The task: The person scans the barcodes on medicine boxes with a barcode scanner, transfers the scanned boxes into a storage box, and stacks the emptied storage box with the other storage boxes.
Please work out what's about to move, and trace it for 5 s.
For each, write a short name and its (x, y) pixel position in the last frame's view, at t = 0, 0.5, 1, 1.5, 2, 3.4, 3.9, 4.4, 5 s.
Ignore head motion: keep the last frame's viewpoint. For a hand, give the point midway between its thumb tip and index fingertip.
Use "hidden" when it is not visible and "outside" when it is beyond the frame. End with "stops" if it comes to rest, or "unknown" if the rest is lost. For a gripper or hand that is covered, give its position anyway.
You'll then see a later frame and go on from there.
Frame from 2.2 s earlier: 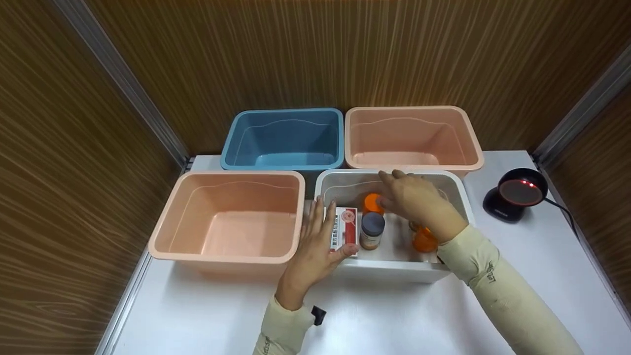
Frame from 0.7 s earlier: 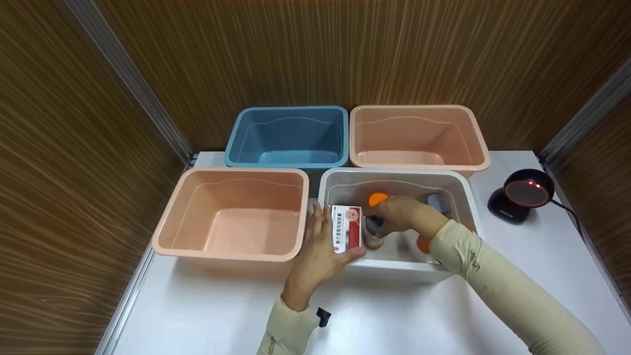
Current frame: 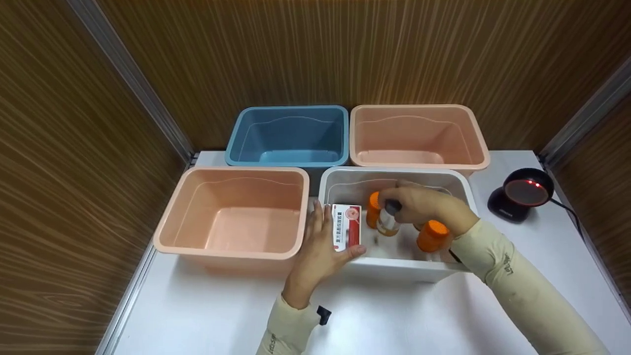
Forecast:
gray-capped medicine bottle with white and yellow label: (389, 218) (409, 199) (443, 186) (519, 187) (523, 215) (522, 221) (515, 196) (479, 162) (435, 140)
right hand: (393, 211) (408, 186) (443, 172) (520, 169) (532, 199) (522, 204) (522, 173) (488, 143) (439, 125)

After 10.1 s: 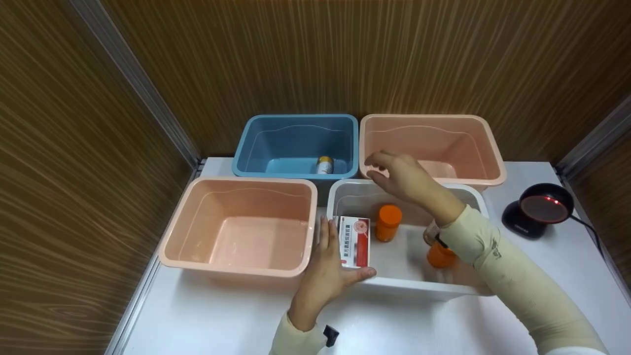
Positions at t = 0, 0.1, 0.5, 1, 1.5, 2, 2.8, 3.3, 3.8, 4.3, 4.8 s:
orange medicine bottle: (387, 223) (387, 223) (387, 223) (384, 227) (392, 217) (416, 198) (491, 186) (535, 207) (545, 228) (551, 229) (557, 225)
right hand: (371, 169) (373, 178) (383, 213) (389, 221) (395, 212) (414, 186) (493, 169) (538, 190) (554, 221) (559, 222) (565, 209)

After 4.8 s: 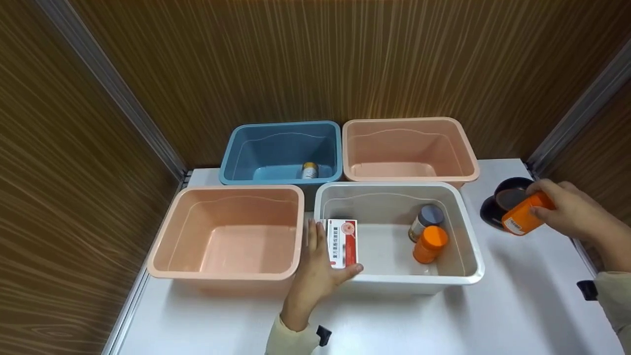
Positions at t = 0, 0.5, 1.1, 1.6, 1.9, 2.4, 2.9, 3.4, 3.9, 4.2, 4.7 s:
orange medicine bottle: (527, 214) (528, 218) (519, 212) (517, 213) (511, 211) (507, 215) (516, 219) (528, 222) (519, 211) (518, 211) (515, 202)
right hand: (534, 199) (536, 204) (525, 204) (521, 198) (517, 197) (513, 203) (519, 209) (531, 211) (526, 201) (523, 197) (526, 194)

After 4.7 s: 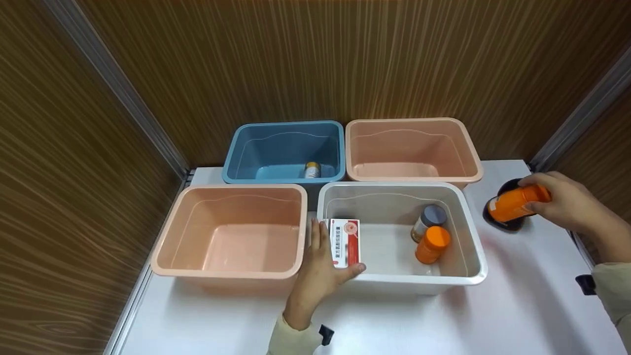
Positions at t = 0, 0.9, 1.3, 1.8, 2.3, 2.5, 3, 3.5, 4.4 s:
orange medicine bottle: (519, 203) (524, 225) (531, 228) (536, 229) (523, 219) (518, 217) (522, 228) (525, 221) (401, 153)
right hand: (530, 195) (532, 215) (543, 223) (553, 224) (543, 218) (539, 217) (528, 217) (534, 203) (402, 137)

